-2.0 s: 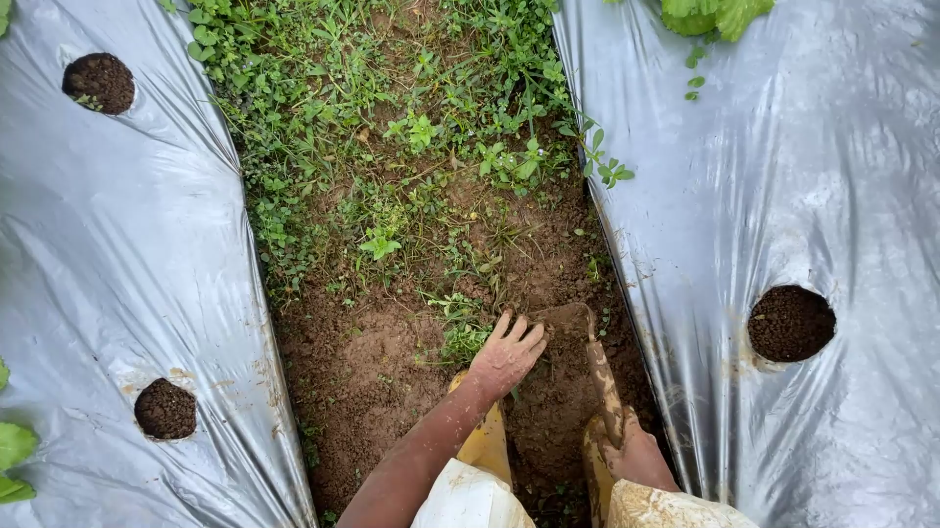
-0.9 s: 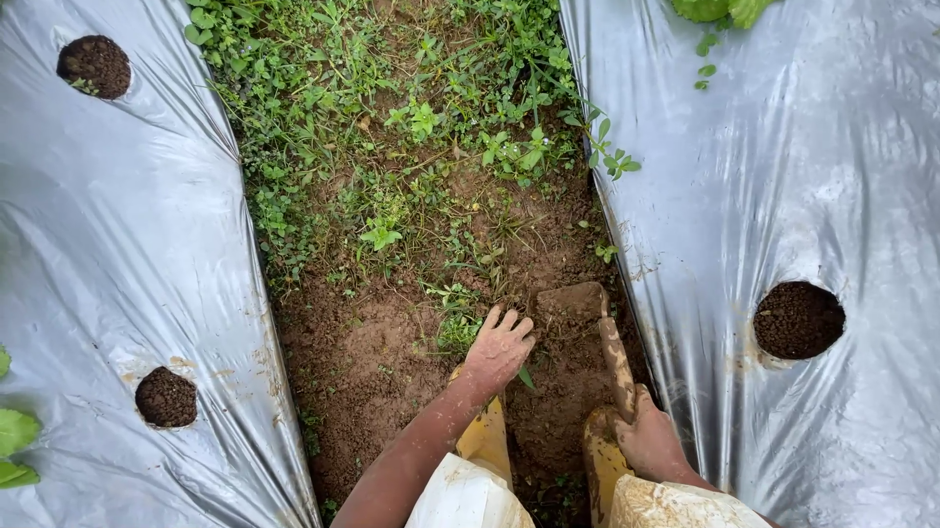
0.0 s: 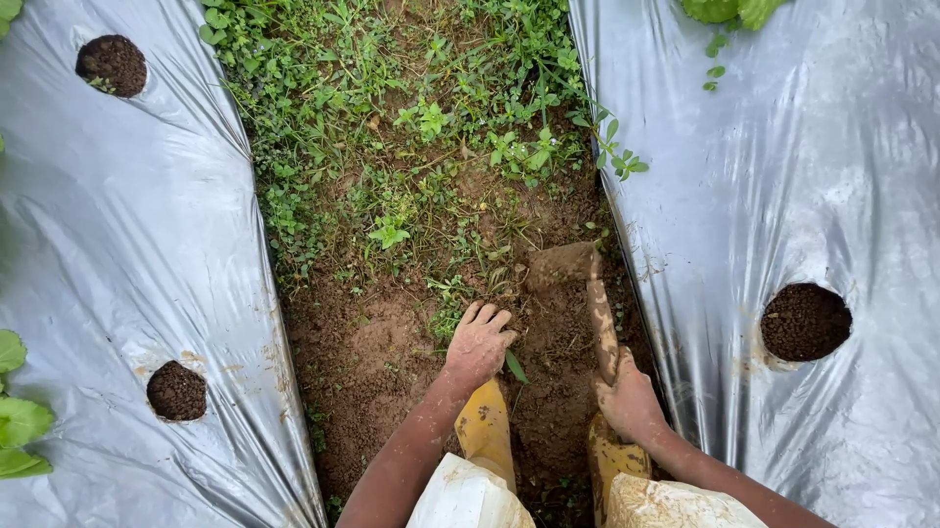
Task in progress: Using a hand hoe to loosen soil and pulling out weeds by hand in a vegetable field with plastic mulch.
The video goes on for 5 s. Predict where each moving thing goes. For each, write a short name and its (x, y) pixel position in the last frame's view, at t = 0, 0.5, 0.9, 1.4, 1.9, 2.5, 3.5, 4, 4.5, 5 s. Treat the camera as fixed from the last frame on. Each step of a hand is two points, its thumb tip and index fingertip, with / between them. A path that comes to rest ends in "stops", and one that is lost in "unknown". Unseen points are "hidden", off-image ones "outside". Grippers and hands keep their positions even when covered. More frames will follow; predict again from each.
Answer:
hand hoe with wooden handle: (596, 296) (583, 314) (592, 312) (615, 298) (541, 332) (556, 329) (606, 308) (576, 347) (616, 278) (605, 267)
left hand: (499, 338)/(512, 337) (497, 335)/(506, 336) (492, 336)/(504, 337) (492, 338)/(503, 339) (449, 345)/(465, 337) (514, 346)/(502, 328) (499, 352)/(496, 354) (491, 363)/(491, 371) (459, 318)/(459, 312) (493, 316)/(495, 284)
right hand: (599, 385)/(609, 377) (599, 403)/(604, 377) (598, 398)/(602, 387) (598, 380)/(611, 382) (558, 420)/(565, 411) (570, 414)/(578, 408) (600, 400)/(602, 394) (603, 446)/(607, 424) (598, 359)/(612, 349) (585, 349)/(602, 344)

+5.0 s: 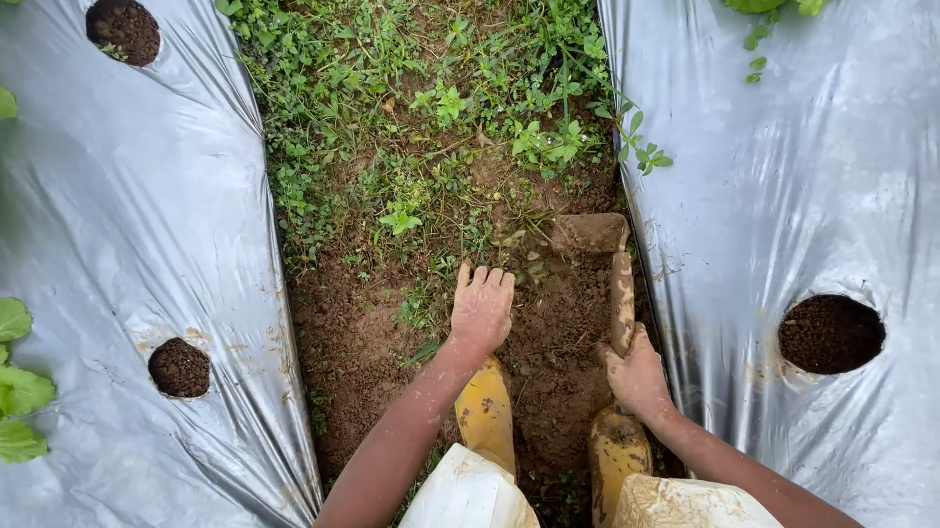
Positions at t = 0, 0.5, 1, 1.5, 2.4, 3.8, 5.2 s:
hand hoe with wooden handle: (621, 267) (592, 269) (598, 269) (590, 255) (580, 264) (569, 300) (600, 278)
left hand: (502, 310)/(507, 278) (525, 286)/(544, 261) (511, 284)/(507, 283) (505, 288)/(504, 287) (498, 292)/(498, 291) (494, 353)/(531, 318) (497, 331)/(511, 312)
right hand: (597, 349)/(613, 345) (580, 351)/(595, 334) (582, 353)/(597, 340) (575, 336)/(589, 335) (576, 344)/(588, 342) (581, 384)/(585, 375) (585, 362)/(598, 351)

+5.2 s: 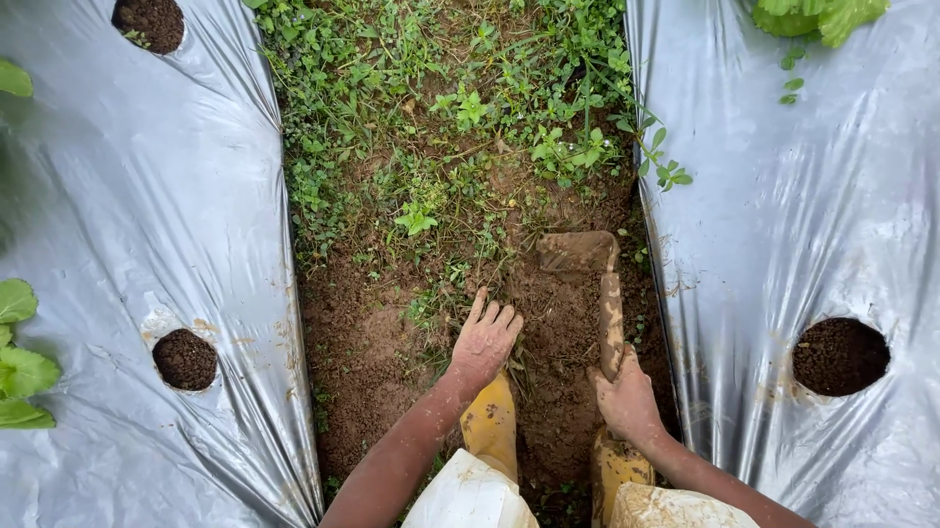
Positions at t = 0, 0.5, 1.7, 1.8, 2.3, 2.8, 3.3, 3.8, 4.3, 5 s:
hand hoe with wooden handle: (609, 287) (575, 312) (538, 334) (537, 335) (628, 270) (620, 301) (615, 314) (621, 302) (601, 317) (595, 326)
left hand: (503, 335)/(518, 317) (500, 335)/(513, 319) (490, 360)/(504, 325) (492, 358)/(501, 323) (511, 367)/(500, 341) (552, 328)/(538, 302) (536, 320)/(533, 304) (509, 335)/(513, 317) (510, 337)/(510, 328) (496, 349)/(500, 336)
right hand: (592, 370)/(605, 361) (577, 396)/(583, 391) (552, 413)/(562, 403) (551, 414)/(563, 401) (603, 354)/(619, 347) (611, 389)/(630, 367) (613, 402)/(620, 401) (606, 388)/(622, 373) (601, 409)/(611, 404) (586, 407)/(594, 405)

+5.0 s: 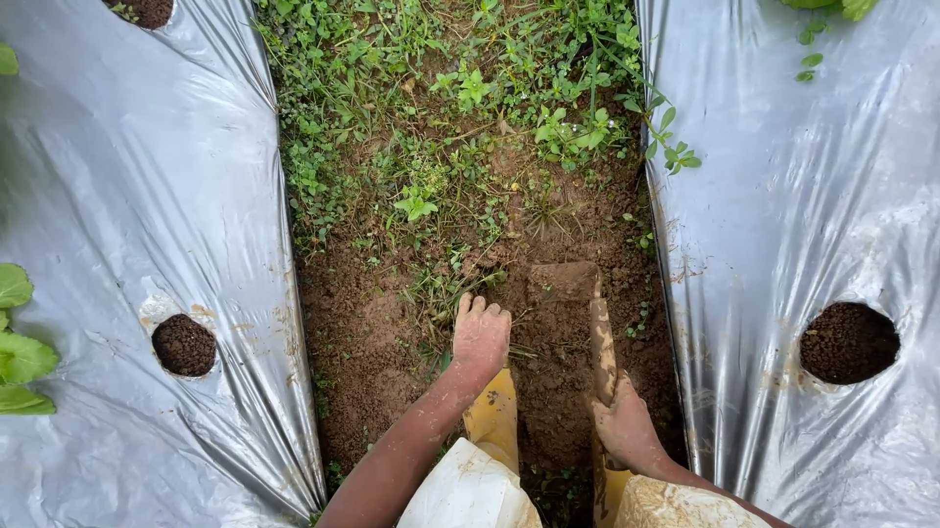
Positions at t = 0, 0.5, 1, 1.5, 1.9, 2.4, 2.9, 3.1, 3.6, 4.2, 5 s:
hand hoe with wooden handle: (599, 314) (570, 306) (584, 305) (618, 229) (630, 208) (610, 214) (607, 215) (609, 217) (624, 208) (611, 232) (608, 229)
left hand: (498, 336)/(503, 323) (485, 337)/(480, 324) (494, 324)/(490, 317) (544, 239)/(540, 192) (534, 240)/(537, 240) (521, 235)/(525, 229) (530, 235)/(526, 231) (530, 235)/(525, 233) (530, 237)/(525, 233) (528, 240)/(525, 237) (523, 255)/(518, 249)
right hand: (588, 396)/(596, 393) (571, 388)/(580, 381) (577, 387)/(585, 383) (598, 309)/(612, 307) (603, 289)/(620, 290) (595, 295)/(613, 293) (593, 295)/(606, 294) (591, 296)/(602, 296) (598, 286)/(609, 283) (592, 306)/(599, 304) (592, 307)/(604, 307)

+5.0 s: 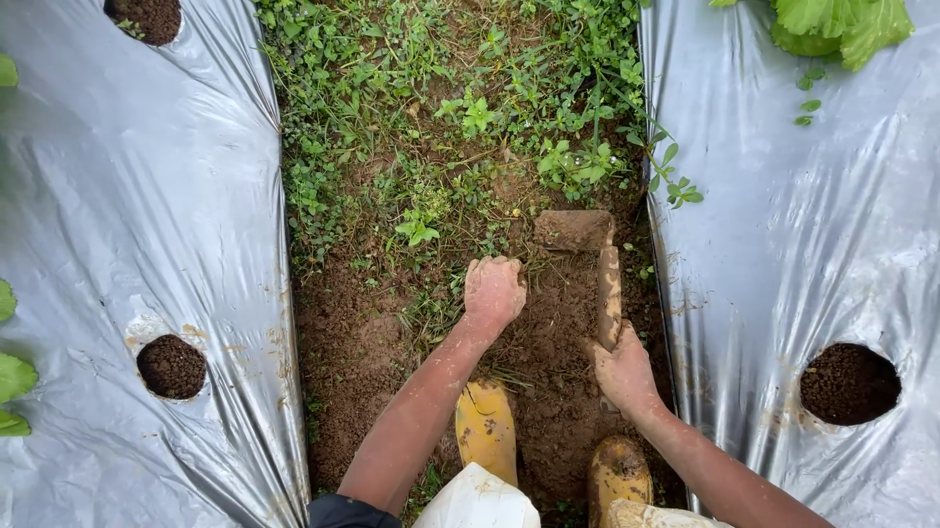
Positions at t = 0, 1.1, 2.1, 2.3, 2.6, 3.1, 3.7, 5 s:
hand hoe with wooden handle: (608, 261) (581, 294) (574, 266) (608, 213) (595, 215) (579, 220) (585, 230) (595, 214)
left hand: (521, 283)/(517, 276) (496, 306)/(491, 297) (484, 305)/(481, 304) (483, 305)/(481, 303) (481, 304)/(482, 304) (482, 303)/(480, 302) (481, 305)/(481, 304) (511, 328)/(508, 303)
right hand: (591, 339)/(603, 339) (567, 383)/(583, 379) (568, 354)/(583, 344) (581, 299)/(600, 290) (583, 299)/(601, 287) (582, 304)/(600, 288) (577, 314)/(588, 305) (569, 302)/(586, 295)

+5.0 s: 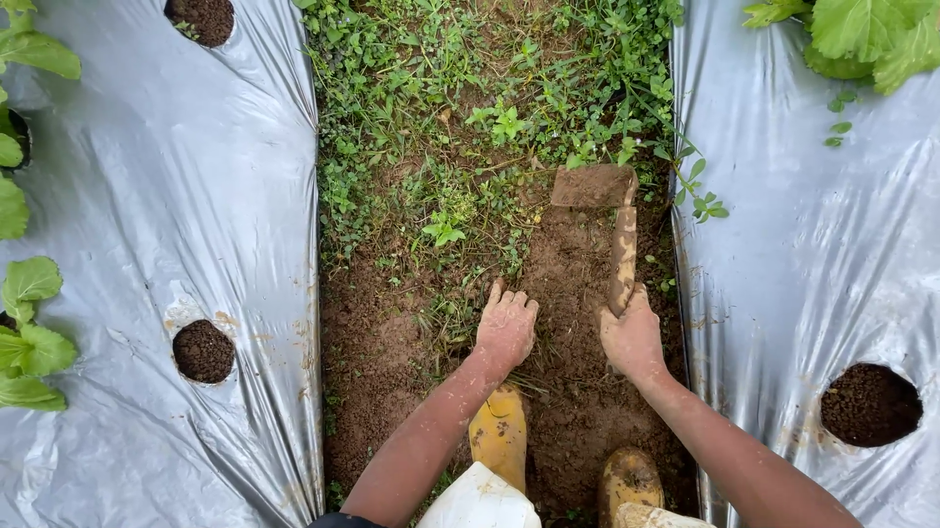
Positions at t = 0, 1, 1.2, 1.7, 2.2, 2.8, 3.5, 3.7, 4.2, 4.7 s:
hand hoe with wooden handle: (626, 223) (577, 239) (591, 236) (558, 276) (548, 343) (593, 290) (592, 283) (571, 298) (575, 327) (557, 367)
left hand: (532, 331)/(530, 307) (516, 312)/(507, 294) (537, 312)/(507, 288) (516, 310)/(523, 278) (514, 350)/(509, 325) (507, 352)/(496, 323) (509, 351)/(498, 324) (509, 352)/(498, 327) (512, 363)/(505, 328) (510, 385)/(519, 350)
right hand: (594, 308)/(611, 302) (571, 327)/(583, 311) (579, 317)/(592, 310) (564, 359)/(574, 352) (556, 430)/(564, 423) (583, 376)/(596, 369) (584, 368)/(597, 365) (569, 387)/(578, 377) (567, 412)/(579, 403) (564, 456)/(569, 448)

